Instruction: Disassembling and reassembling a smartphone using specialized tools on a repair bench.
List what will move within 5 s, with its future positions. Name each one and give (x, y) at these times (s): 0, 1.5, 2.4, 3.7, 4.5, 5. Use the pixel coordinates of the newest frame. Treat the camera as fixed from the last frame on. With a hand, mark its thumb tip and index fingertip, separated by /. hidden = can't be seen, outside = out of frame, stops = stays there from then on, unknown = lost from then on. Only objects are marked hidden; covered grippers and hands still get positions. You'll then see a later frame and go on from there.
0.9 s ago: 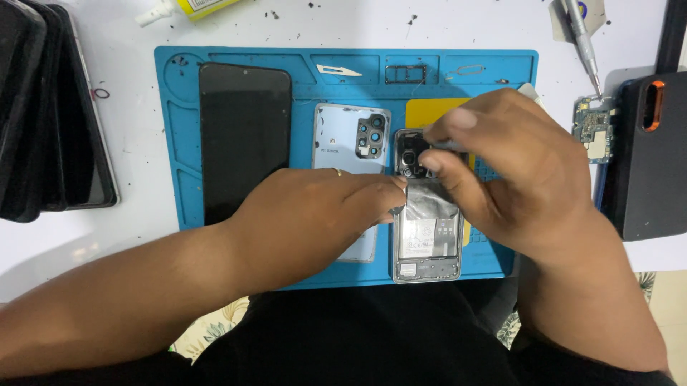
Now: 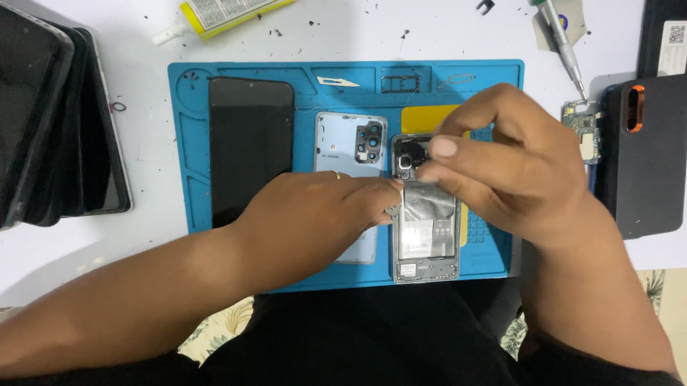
silver precision screwdriver with red cap: hidden (462, 136) (464, 162) (438, 152) (421, 152) (567, 113)
left hand: (375, 222)/(394, 191) (373, 222)/(394, 189) (383, 199)/(398, 176) (386, 196)/(396, 150) (386, 196)/(391, 179) (378, 203)/(392, 188)
right hand: (422, 170)/(436, 144) (462, 146)/(487, 83) (431, 174)/(419, 151) (433, 148)/(425, 145) (401, 170)/(396, 174) (517, 109)/(520, 98)

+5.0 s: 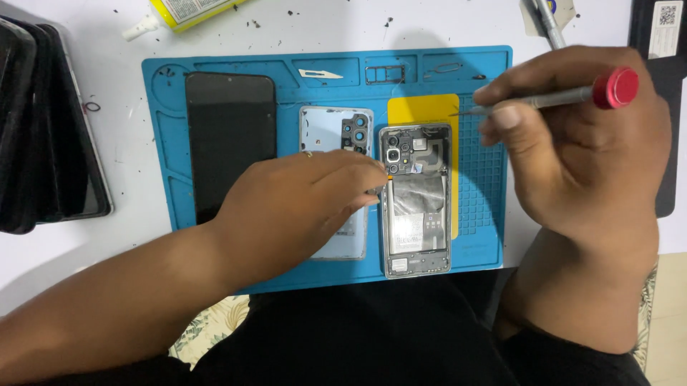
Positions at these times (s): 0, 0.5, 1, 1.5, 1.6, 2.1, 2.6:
silver precision screwdriver with red cap: (553, 100) (484, 127) (480, 130) hidden hidden hidden hidden
left hand: (364, 198)/(377, 183) (363, 205)/(379, 182) (360, 205)/(378, 185) (351, 225)/(380, 193) (352, 219)/(377, 192) (355, 217)/(381, 190) (360, 222)/(383, 189)
right hand: (501, 97)/(505, 85) (450, 139)/(484, 86) (435, 150)/(461, 114) (422, 166)/(430, 147) (448, 149)/(426, 153) (459, 150)/(427, 150) (428, 162)/(432, 133)

